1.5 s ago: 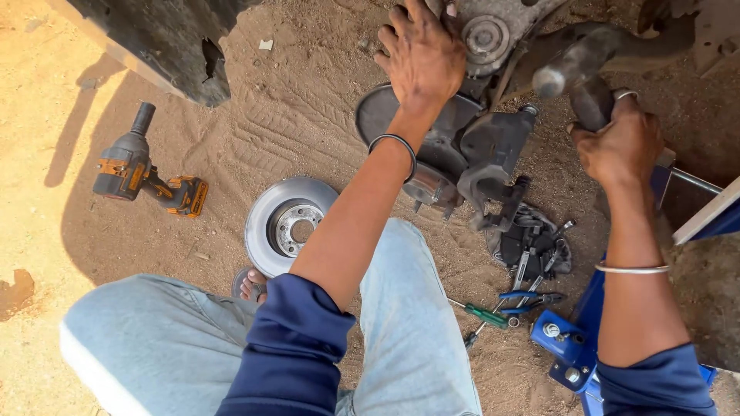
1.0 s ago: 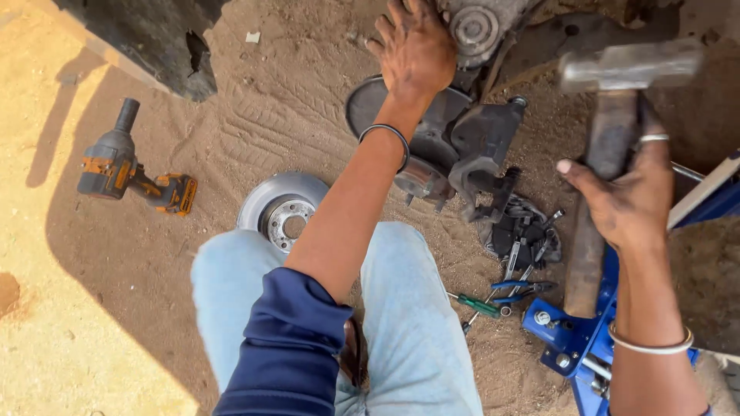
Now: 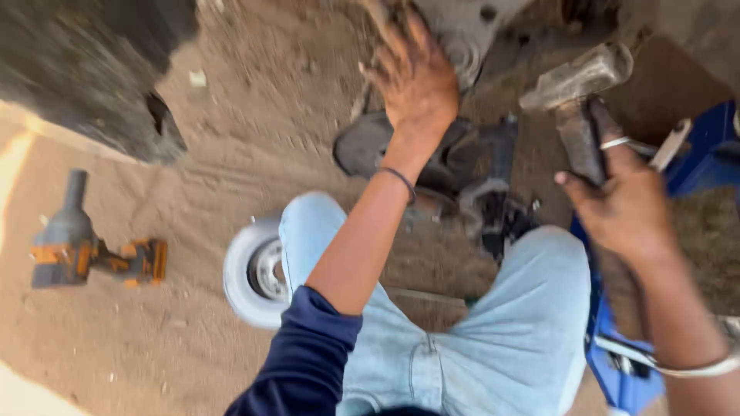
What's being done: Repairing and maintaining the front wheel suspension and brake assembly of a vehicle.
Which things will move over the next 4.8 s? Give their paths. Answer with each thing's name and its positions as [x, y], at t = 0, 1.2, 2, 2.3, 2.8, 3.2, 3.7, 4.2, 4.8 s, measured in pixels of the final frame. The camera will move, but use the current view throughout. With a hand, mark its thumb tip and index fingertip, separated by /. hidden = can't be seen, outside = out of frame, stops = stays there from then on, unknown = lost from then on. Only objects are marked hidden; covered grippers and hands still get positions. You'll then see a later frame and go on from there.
sledge hammer with wooden handle: [595, 168] [686, 190] [653, 205] [584, 219] [582, 167] [617, 174] [626, 201] [621, 202] [677, 218]
left hand: [437, 71]/[407, 17] [434, 88]/[404, 34] [433, 88]/[401, 36] [434, 86]/[401, 37] [435, 90]/[397, 36] [438, 86]/[404, 27] [440, 86]/[406, 34] [440, 94]/[408, 39] [438, 94]/[405, 38]
right hand: [574, 180]/[598, 132] [642, 179]/[665, 172] [624, 192]/[636, 192] [565, 205]/[584, 178] [587, 196]/[595, 159] [592, 170]/[629, 89] [591, 196]/[626, 154] [596, 180]/[631, 146] [653, 193]/[677, 183]

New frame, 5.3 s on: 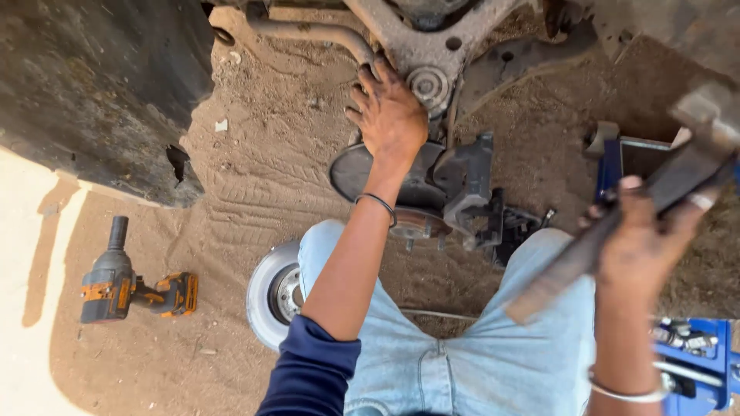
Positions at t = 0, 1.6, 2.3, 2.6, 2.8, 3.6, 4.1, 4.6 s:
sledge hammer with wooden handle: [647, 202] [571, 179] [622, 189] [541, 229] [636, 203] [538, 213] [599, 173] [568, 242]
left hand: [408, 104]/[373, 60] [412, 101]/[374, 55] [409, 94]/[376, 56] [414, 95]/[379, 57] [407, 93]/[372, 49] [409, 99]/[372, 55] [422, 101]/[372, 48] [515, 99]/[486, 104]
right hand: [605, 190]/[633, 184] [538, 194]/[568, 136] [592, 185]/[636, 156] [529, 216]/[542, 200] [604, 193]/[642, 182] [519, 200]/[529, 181] [568, 172]/[627, 101] [554, 215]/[566, 207]

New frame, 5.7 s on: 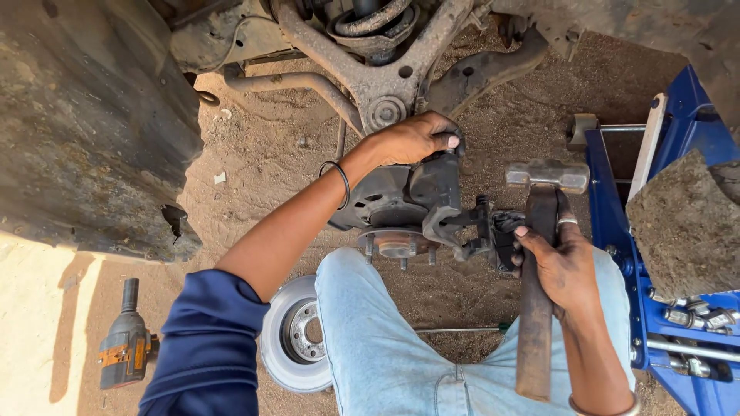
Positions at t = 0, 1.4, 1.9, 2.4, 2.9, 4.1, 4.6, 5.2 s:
sledge hammer with wooden handle: [540, 254] [464, 290] [467, 291] [499, 282] [510, 237] [496, 237] [525, 203] [540, 194]
left hand: [460, 144]/[455, 145] [453, 146]/[446, 147] [455, 136]/[420, 152] [460, 147]/[426, 142] [430, 121]/[422, 128] [424, 110]/[408, 125] [412, 111]/[409, 111] [467, 139]/[427, 152]
right hand: [519, 230]/[536, 202] [457, 273]/[473, 275] [460, 275]/[474, 275] [492, 265]/[510, 263] [491, 201]/[488, 195] [484, 200]/[503, 183] [500, 176]/[521, 95] [519, 173]/[531, 163]

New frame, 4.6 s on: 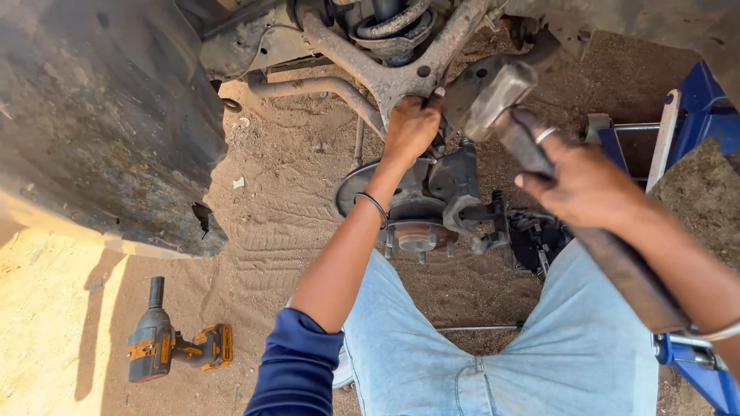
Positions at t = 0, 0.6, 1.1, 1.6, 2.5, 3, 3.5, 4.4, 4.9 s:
sledge hammer with wooden handle: [561, 185] [565, 191] [575, 185] [543, 256] [548, 280] stops
steering knuckle with wheel hub and dust shield: [425, 202] [428, 208] [429, 217] [409, 195] [410, 204] [399, 202] [407, 195] stops
left hand: [435, 116]/[432, 117] [490, 142]/[451, 155] [473, 153]/[444, 161] [451, 120]/[430, 112] [312, 101]/[305, 95] [297, 112]/[283, 104] [317, 113]/[305, 104] [321, 119]/[305, 108] [324, 122]/[308, 110]
right hand: [526, 173]/[546, 96] [541, 175]/[552, 166] [526, 165]/[537, 131] [517, 260]/[522, 242] [430, 131]/[438, 137] [427, 129]/[440, 153] [430, 107]/[466, 134] [433, 130]/[472, 144] [435, 128]/[453, 148]

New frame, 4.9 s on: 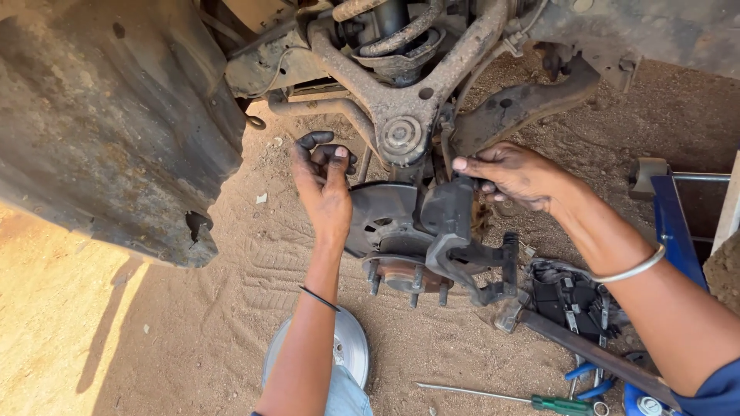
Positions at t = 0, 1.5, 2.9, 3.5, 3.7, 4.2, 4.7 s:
sledge hammer with wooden handle: [575, 342] [583, 308] [466, 169] [444, 153] [422, 118] [579, 222] [589, 265]
left hand: [343, 152]/[328, 138] [447, 163]/[467, 142] [432, 154]/[433, 133] [339, 125]/[319, 107] [339, 130]/[315, 112] [336, 134]/[314, 115] [337, 136]/[319, 121]
right hand: [457, 165]/[477, 186] [577, 311]/[606, 311] [568, 151]/[594, 117] [547, 169]/[583, 134] [531, 135]/[560, 86] [648, 142]/[648, 153] [621, 193]/[603, 208]

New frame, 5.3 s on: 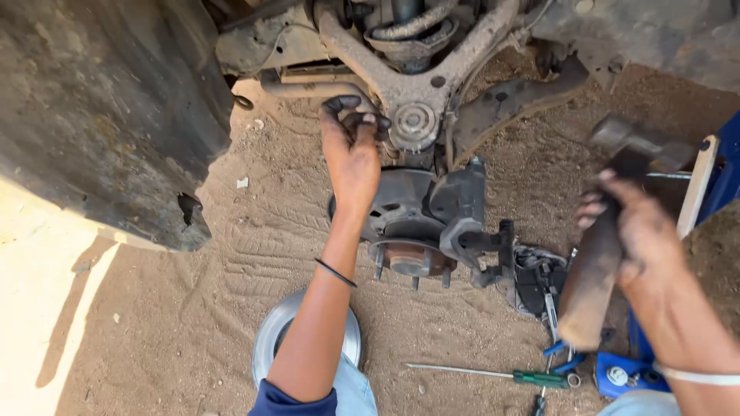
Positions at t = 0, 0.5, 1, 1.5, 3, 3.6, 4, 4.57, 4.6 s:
sledge hammer with wooden handle: [610, 220] [568, 246] [583, 231] [559, 233] [543, 263] [526, 279] [554, 270] [520, 271] [524, 260]
left hand: [372, 116]/[360, 100] [436, 133]/[435, 115] [423, 127]/[423, 117] [420, 128]/[418, 114] [424, 138]/[419, 124] stops
right hand: [596, 176]/[590, 188] [545, 207]/[550, 214] [563, 191]/[575, 198] [539, 193]/[563, 201] [548, 208]/[537, 220] [532, 228]/[517, 233] [557, 221]/[547, 224] [534, 213]/[524, 221] [532, 208]/[524, 218]

